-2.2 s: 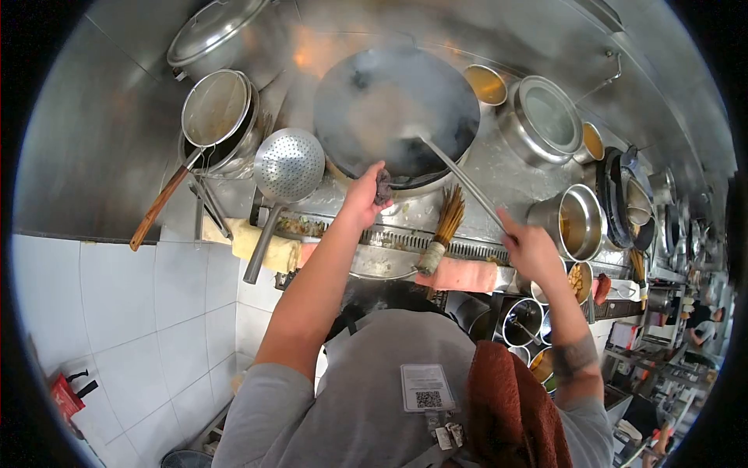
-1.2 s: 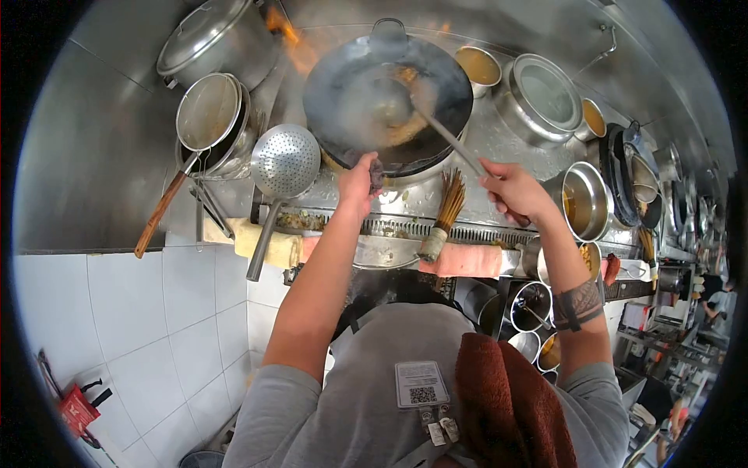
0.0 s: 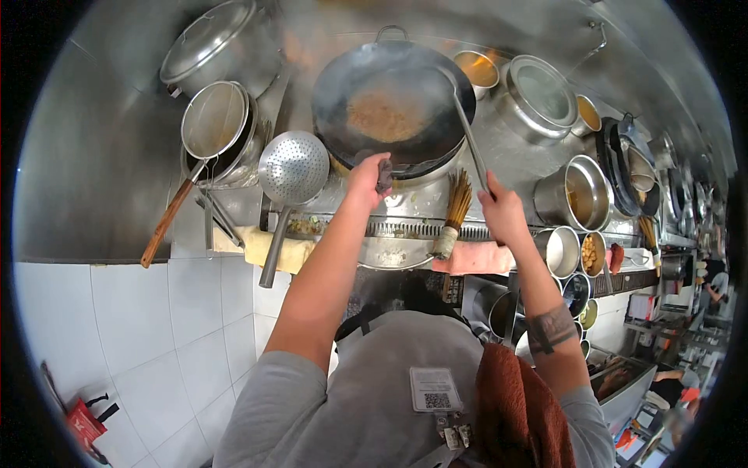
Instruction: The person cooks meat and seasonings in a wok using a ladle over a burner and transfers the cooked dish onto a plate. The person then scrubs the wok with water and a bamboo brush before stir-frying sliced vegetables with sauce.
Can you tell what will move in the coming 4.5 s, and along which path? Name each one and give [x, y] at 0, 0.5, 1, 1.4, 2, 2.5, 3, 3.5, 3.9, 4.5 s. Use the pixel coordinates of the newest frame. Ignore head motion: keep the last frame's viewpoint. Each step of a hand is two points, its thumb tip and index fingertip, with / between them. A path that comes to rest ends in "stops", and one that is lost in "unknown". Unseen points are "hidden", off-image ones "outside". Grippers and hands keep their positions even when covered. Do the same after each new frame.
black wok: [393, 109] [397, 106] [395, 115] [382, 132] [382, 133] [387, 116] [383, 113] [391, 107] [393, 106] [379, 128]
long steel ladle: [470, 138] [456, 128] [465, 159] [460, 194] [451, 162] [447, 151] [455, 169] [468, 144] [470, 155] [449, 156]
small dark grey cloth: [383, 174] [387, 176] [385, 186] [372, 219] [373, 225] [373, 186] [379, 184] [382, 174] [385, 176] [370, 228]
left hand: [387, 153]/[383, 162] [392, 158]/[390, 166] [384, 171]/[385, 175] [376, 203]/[377, 209] [375, 213]/[376, 218] [374, 176]/[374, 182] [378, 166]/[381, 171] [387, 152]/[384, 164] [390, 158]/[387, 164] [377, 214]/[375, 216]
right hand: [482, 194]/[486, 171] [506, 183]/[495, 159] [521, 209]/[512, 188] [526, 262]/[523, 233] [501, 241]/[501, 213] [504, 209]/[499, 186] [502, 249]/[504, 221] [501, 227]/[505, 199] [502, 229]/[504, 203] [495, 234]/[495, 205]

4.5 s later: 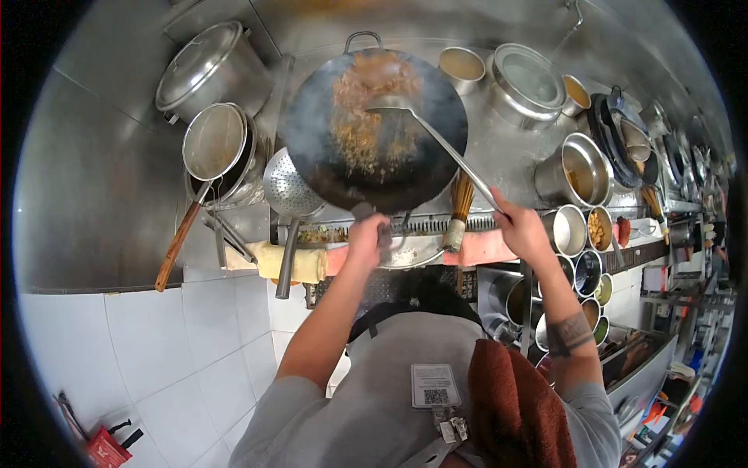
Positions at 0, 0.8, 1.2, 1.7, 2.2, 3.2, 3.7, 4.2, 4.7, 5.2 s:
black wok: [376, 131] [371, 145] [377, 121] [430, 81] [394, 316] outside [395, 451] [391, 447] stops
long steel ladle: [446, 149] [464, 166] [466, 111] [505, 127] [422, 387] outside outside outside outside outside
small dark grey cloth: [379, 228] [371, 224] [378, 179] [410, 187] [319, 373] [347, 460] [318, 446] [314, 443] [319, 442] [320, 440]
left hand: [384, 214]/[382, 216] [372, 205]/[372, 209] [367, 155]/[375, 161] [417, 175]/[412, 181] [331, 366]/[327, 366] [359, 461]/[356, 460] [327, 447]/[325, 446] stops
right hand: [501, 218]/[497, 190] [515, 264]/[512, 223] [503, 167]/[500, 141] [528, 206]/[520, 203] [438, 439]/[437, 422] outside outside outside outside outside

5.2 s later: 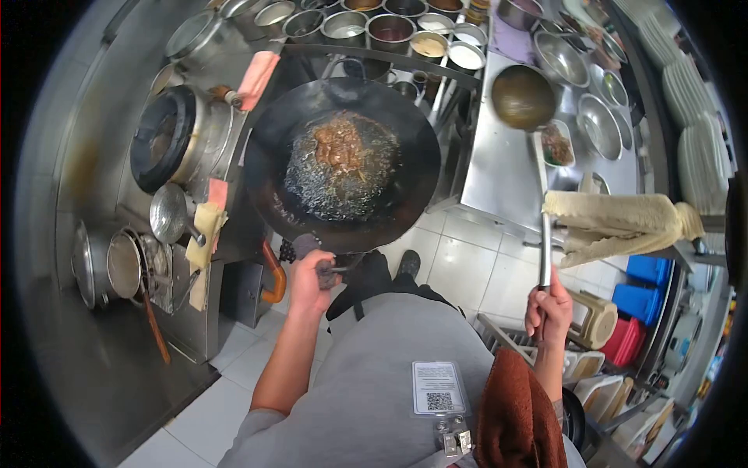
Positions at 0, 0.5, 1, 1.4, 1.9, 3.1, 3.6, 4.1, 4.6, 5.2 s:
black wok: [342, 165] [305, 162] [281, 136] [287, 125] [305, 130] [341, 120] [367, 119] [408, 118] [468, 80] [488, 66]
long steel ladle: [542, 181] [381, 174] [370, 150] [378, 151] [344, 189] [410, 140] [587, 196] [583, 192] [579, 191] [585, 183]
small dark grey cloth: [318, 262] [296, 256] [263, 213] [262, 193] [290, 185] [276, 203] [284, 196] [317, 193] [383, 135] [410, 113]
left hand: [327, 251]/[324, 257] [308, 252]/[303, 253] [273, 211]/[269, 209] [273, 192]/[268, 192] [299, 182]/[296, 184] [286, 186]/[283, 187] [294, 185]/[293, 188] [330, 181]/[325, 178] [397, 126]/[391, 127] [425, 103]/[417, 104]
right hand: [539, 292]/[547, 259] [466, 233]/[440, 203] [452, 214]/[427, 181] [447, 210]/[428, 176] [385, 226]/[380, 214] [462, 243]/[446, 205] [564, 268]/[575, 247] [560, 281]/[576, 261] [553, 283]/[569, 268] [541, 276]/[552, 261]

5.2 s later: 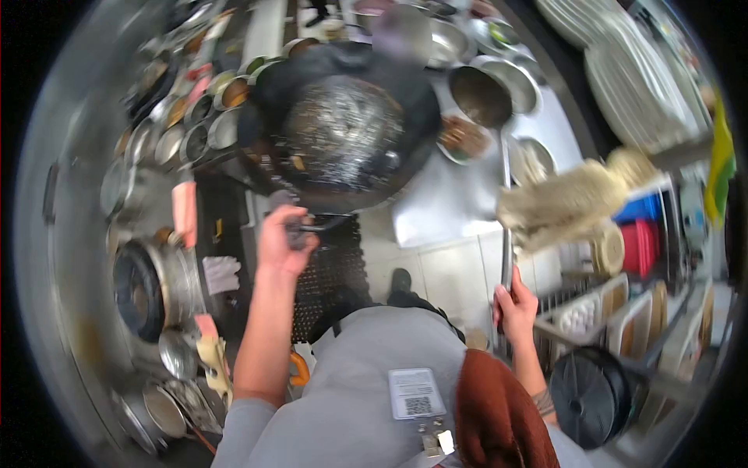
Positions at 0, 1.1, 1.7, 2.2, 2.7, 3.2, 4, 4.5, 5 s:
black wok: [339, 129] [133, 293] stops
long steel ladle: [505, 170] [102, 229] [89, 220] [84, 201] [98, 191] [75, 218] [79, 216] [99, 249] [105, 182]
small dark grey cloth: [292, 225] [144, 307] [143, 307] [140, 303] stops
left hand: [299, 207]/[294, 212] [137, 303]/[141, 304] [138, 303]/[142, 305] [135, 300]/[139, 301] [136, 300]/[139, 299] [135, 300]/[141, 298] [135, 299]/[140, 297] [130, 302]/[143, 294] [132, 301]/[136, 296]
right hand: [496, 288]/[505, 264] [126, 232]/[126, 229] [99, 202]/[96, 204] [83, 198]/[82, 196] [104, 190]/[106, 188] [82, 209]/[84, 209] [79, 191]/[78, 203] [104, 227]/[106, 226] [110, 177]/[111, 177]

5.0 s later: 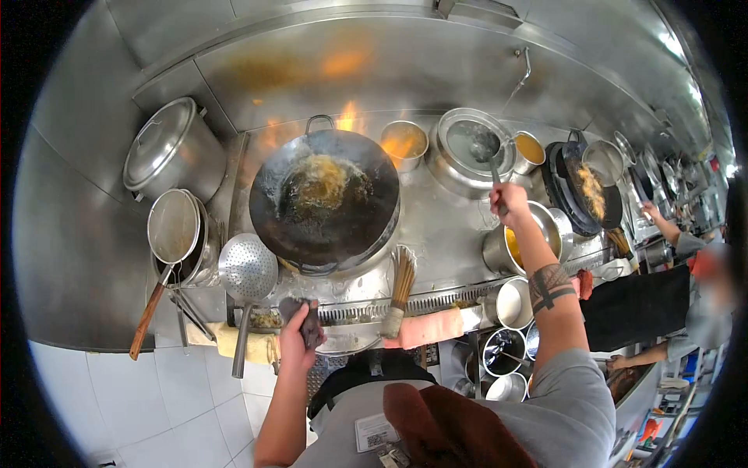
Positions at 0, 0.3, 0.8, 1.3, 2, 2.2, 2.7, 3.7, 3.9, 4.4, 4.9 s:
long steel ladle: [494, 172] [497, 169] [379, 242] [274, 262] [243, 214] [248, 211] [249, 216] [282, 247] [262, 244] [405, 283] [433, 294]
bamboo wok brush: [399, 292] [399, 292] [399, 292] [399, 288] [335, 202] [339, 174] [337, 185] [361, 163] [345, 62] [506, 297] [471, 296]
small dark grey cloth: [303, 321] [282, 336] [284, 333] [286, 340] stops
left hand: [304, 305]/[314, 307] [294, 337]/[280, 333] [293, 342]/[272, 327] [289, 311]/[276, 297] [179, 196]/[179, 192] [181, 197]/[183, 193] [196, 211]/[199, 208] [281, 301]/[283, 298] [255, 318]/[251, 296] [373, 362]/[370, 335] [416, 348]/[412, 339]
right hand: [500, 186]/[500, 186] [524, 179]/[517, 181] [404, 269]/[392, 273] [364, 309]/[383, 301] [358, 220]/[353, 194] [346, 192]/[348, 181] [350, 192]/[352, 183] [373, 167]/[378, 159] [363, 135]/[367, 105] [483, 354]/[507, 336] [472, 354]/[484, 328]

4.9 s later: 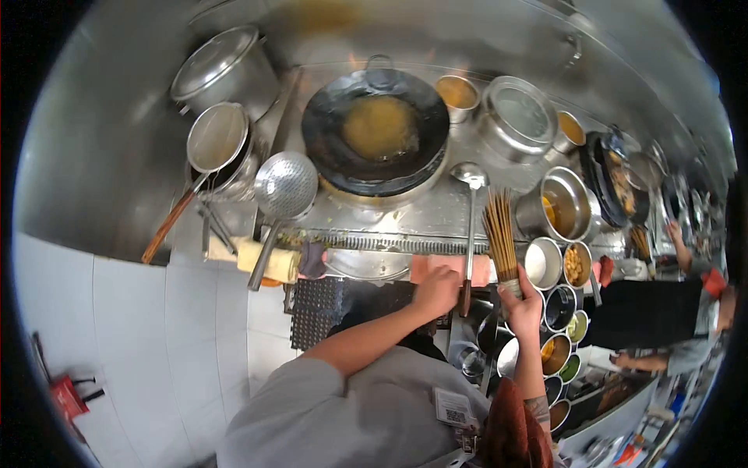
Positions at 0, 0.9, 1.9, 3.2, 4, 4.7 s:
black wok: [375, 129] [372, 128] [375, 128] [373, 128] [384, 107] [366, 142]
bamboo wok brush: [504, 243] [370, 105] [370, 124] [359, 136] [385, 184] [467, 214]
small dark grey cloth: [312, 260] [359, 196] [362, 188] [341, 188] [352, 178] [341, 208]
left hand: [445, 282]/[442, 272] [335, 176]/[359, 181] [363, 168]/[363, 176] [351, 181]/[350, 183] [367, 190]/[343, 187] [360, 203]/[359, 208]
right hand: [503, 290]/[517, 267] [389, 115]/[395, 115] [389, 129]/[398, 125] [375, 163]/[381, 147] [401, 208]/[397, 185] [449, 244]/[462, 228]

